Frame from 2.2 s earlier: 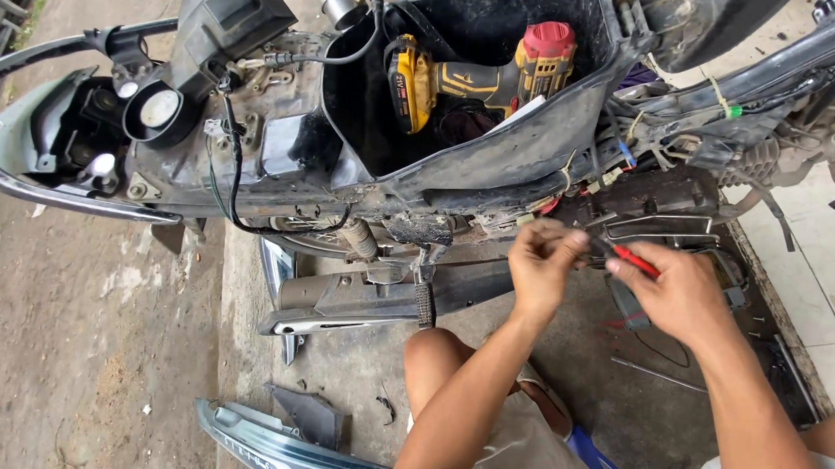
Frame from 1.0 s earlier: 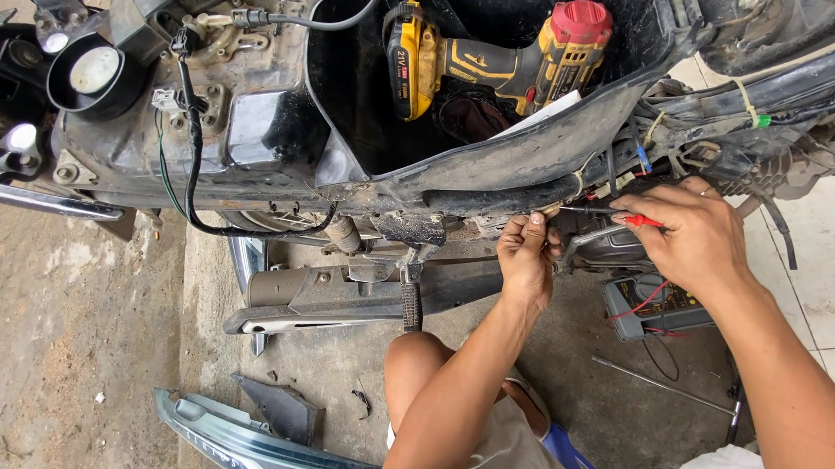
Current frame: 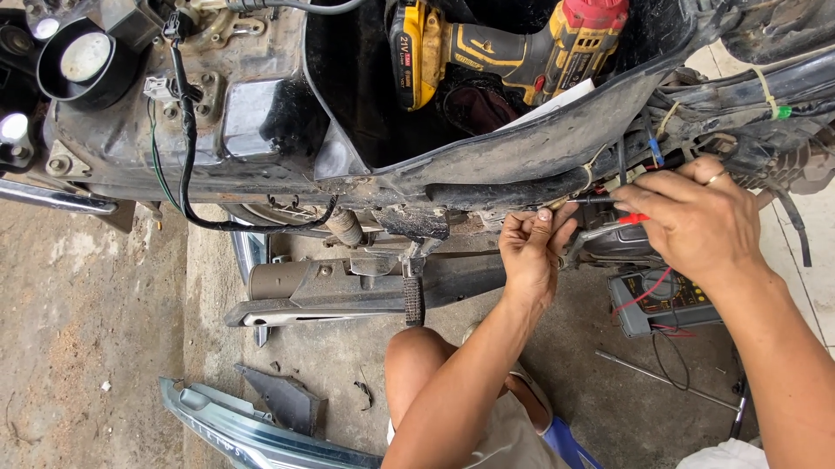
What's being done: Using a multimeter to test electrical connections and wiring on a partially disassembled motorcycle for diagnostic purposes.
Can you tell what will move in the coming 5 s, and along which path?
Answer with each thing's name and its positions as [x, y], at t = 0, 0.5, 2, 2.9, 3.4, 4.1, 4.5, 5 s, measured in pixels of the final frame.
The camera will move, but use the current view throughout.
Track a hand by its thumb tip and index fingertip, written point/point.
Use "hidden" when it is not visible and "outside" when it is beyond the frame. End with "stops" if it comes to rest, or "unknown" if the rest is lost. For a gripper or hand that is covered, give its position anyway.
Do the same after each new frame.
red multimeter probe: [634, 219] [651, 204] [636, 209] [799, 197] hidden hidden hidden hidden
black multimeter probe: [600, 201] [604, 196] [596, 196] [600, 192] [603, 190] [617, 187] stops
left hand: [548, 214]/[540, 221] [547, 212]/[543, 216] [546, 213]/[537, 219] [545, 205]/[549, 210] [579, 193]/[578, 197] [582, 192]/[583, 204] [582, 192]/[585, 204] [581, 193]/[579, 205]
right hand: [645, 188]/[617, 193] [641, 187]/[623, 186] [637, 199]/[609, 182] [763, 186]/[761, 191] [729, 253]/[696, 224] [724, 245]/[694, 228] stops

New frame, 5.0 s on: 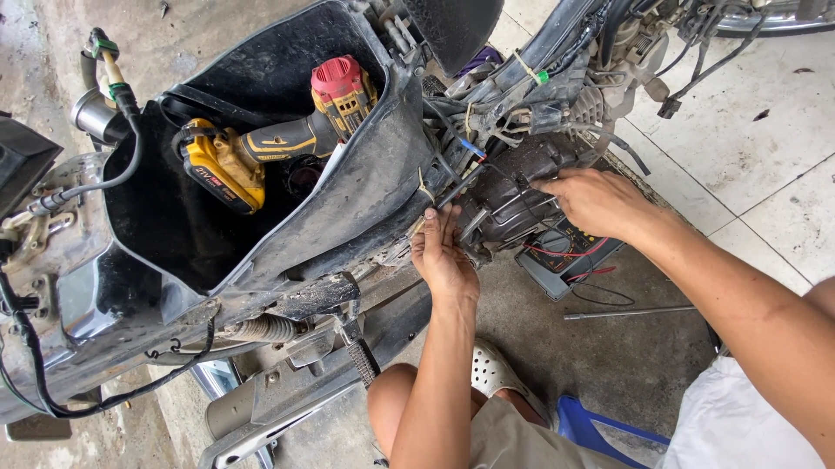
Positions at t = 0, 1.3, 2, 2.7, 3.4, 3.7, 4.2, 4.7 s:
red multimeter probe: hidden [447, 210] [569, 239] [509, 205] [785, 102] [750, 154] [758, 152] [787, 116]
black multimeter probe: [455, 189] hidden hidden [480, 208] [739, 113] [715, 147] [728, 147] [779, 108]
short cable with black plug: [669, 108] [669, 108] [669, 108] [669, 108] [669, 108] [669, 108] [655, 125] [700, 140]
left hand: [431, 209]/[438, 218] [426, 219]/[433, 229] [414, 227]/[425, 231] [424, 232]/[421, 249] [577, 260]/[571, 242] [638, 170]/[638, 157] [684, 125]/[677, 107] [712, 147]/[695, 127]
right hand: [564, 192]/[541, 188] [473, 202]/[461, 205] [561, 253]/[558, 246] [495, 215]/[498, 197] [743, 104]/[726, 121] [724, 142]/[703, 152] [737, 146]/[713, 153] [743, 105]/[727, 126]

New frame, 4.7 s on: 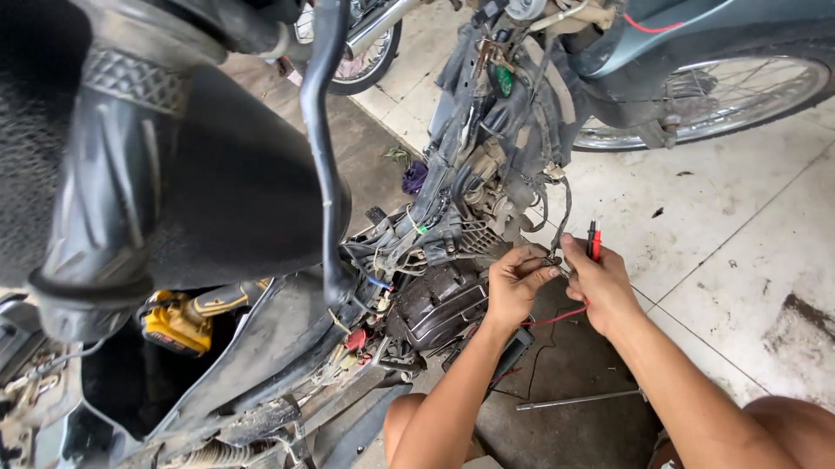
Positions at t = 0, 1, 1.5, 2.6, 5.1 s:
red multimeter probe: [596, 246] [602, 224] [597, 233] [589, 216] hidden
black multimeter probe: [590, 241] [597, 218] [592, 228] [583, 210] hidden
left hand: [557, 268]/[545, 253] [584, 267]/[564, 247] [563, 253]/[563, 263] [563, 262]/[546, 253] outside/[1, 447]
right hand: [564, 240]/[562, 253] [574, 221]/[574, 238] [570, 233]/[560, 239] [562, 210]/[555, 227] unknown

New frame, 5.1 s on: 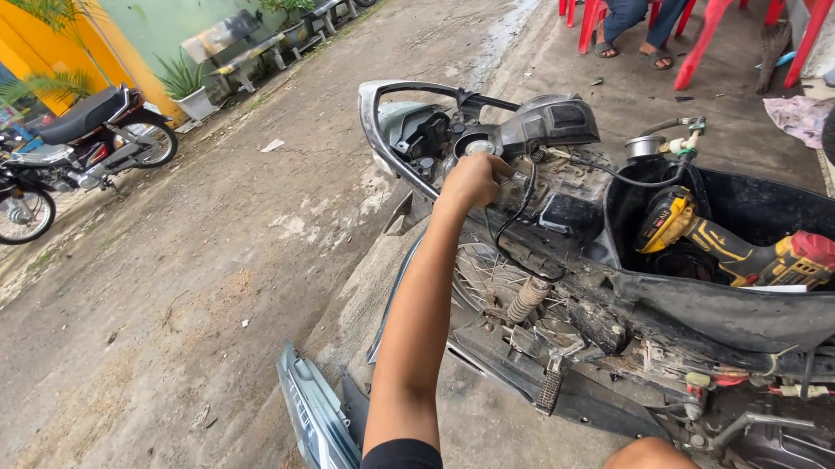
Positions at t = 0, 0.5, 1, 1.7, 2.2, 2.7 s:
red multimeter probe: hidden hidden outside outside outside [788, 436]
black wiring harness with green wire: [521, 206] hidden hidden hidden [559, 265] [559, 265]
left hand: [502, 187]/[516, 172] [527, 159]/[522, 169] [529, 173]/[517, 180] [561, 202]/[563, 178] [706, 354]/[721, 331] [709, 365]/[703, 339]

